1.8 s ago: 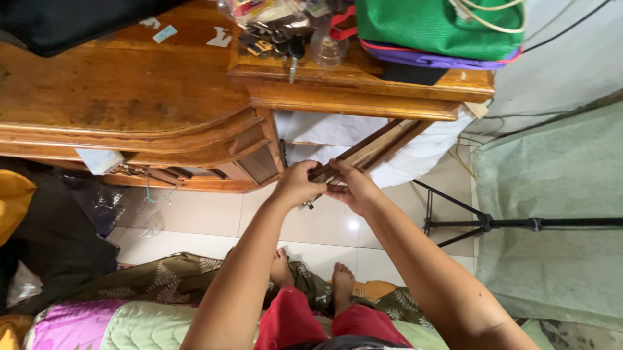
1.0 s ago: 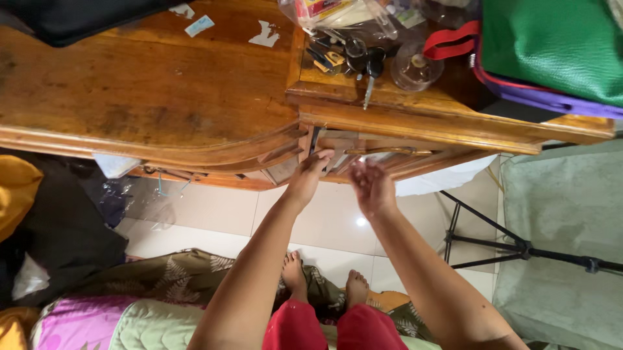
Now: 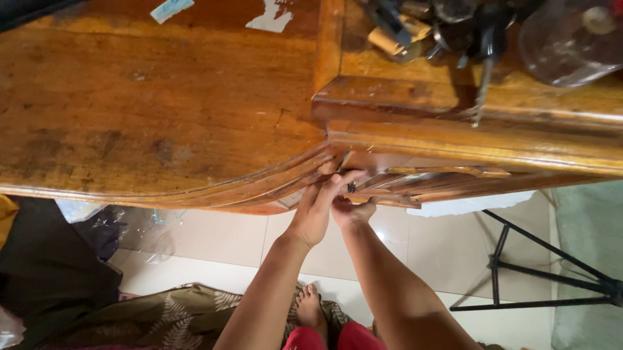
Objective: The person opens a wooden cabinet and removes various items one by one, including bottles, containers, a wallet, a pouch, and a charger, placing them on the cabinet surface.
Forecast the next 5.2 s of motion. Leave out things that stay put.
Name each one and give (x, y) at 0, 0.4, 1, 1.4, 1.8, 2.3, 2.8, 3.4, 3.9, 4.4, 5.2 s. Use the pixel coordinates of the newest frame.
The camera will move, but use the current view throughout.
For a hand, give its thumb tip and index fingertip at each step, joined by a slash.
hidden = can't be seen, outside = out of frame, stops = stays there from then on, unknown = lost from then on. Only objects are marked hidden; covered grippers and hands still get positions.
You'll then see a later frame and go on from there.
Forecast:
black laptop bag with crest: (15, 8) (15, 8) (15, 8) (15, 8) (15, 8) (15, 8) (15, 8) outside outside outside hidden
left hand: (335, 177)/(361, 177) (321, 194)/(345, 183) (261, 225)/(324, 188) (111, 229)/(258, 138) outside unknown
right hand: (377, 188)/(349, 181) (381, 210)/(362, 212) (420, 210)/(393, 208) (492, 168)/(402, 156) outside outside outside outside unknown

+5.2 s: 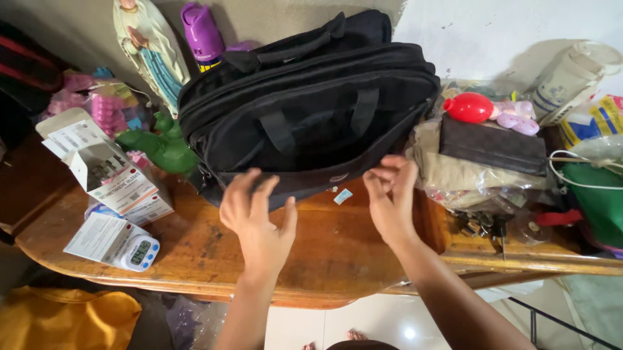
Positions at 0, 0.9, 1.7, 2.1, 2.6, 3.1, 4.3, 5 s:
black laptop bag with crest: (307, 115) (319, 155) (339, 203) (339, 200) (358, 212) (347, 221) (331, 184) (320, 184)
left hand: (291, 199)/(275, 177) (273, 222)/(262, 219) (359, 218)/(337, 187) (348, 219)/(327, 186) (367, 253)/(365, 224) (393, 288)/(401, 270) (385, 278)/(375, 249) (403, 274)/(403, 256)
right hand: (368, 174)/(386, 161) (328, 201)/(333, 193) (381, 278)/(384, 269) (406, 292)/(404, 282) (405, 266)/(407, 234) (419, 243)/(430, 224) (376, 166)/(381, 148) (450, 204)/(454, 226)

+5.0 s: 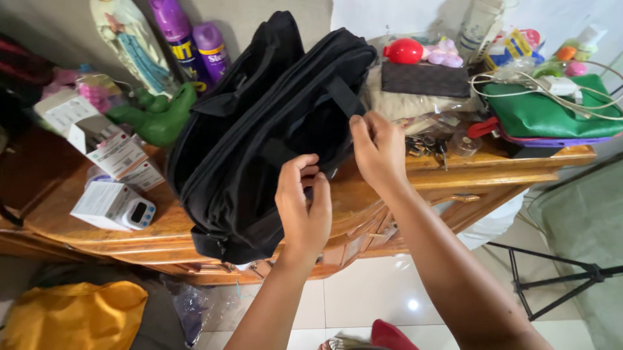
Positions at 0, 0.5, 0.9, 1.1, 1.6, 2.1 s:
black laptop bag with crest: (271, 141) (243, 153) stops
left hand: (320, 173)/(316, 158) (371, 179)/(372, 163) (416, 186)/(402, 152) (449, 178)/(432, 144) (562, 163)/(564, 118) (559, 166)/(559, 128)
right hand: (356, 116)/(366, 137) (381, 135)/(384, 137) (402, 162)/(403, 148) (444, 147)/(450, 136) (585, 113)/(622, 80) (558, 117)/(608, 71)

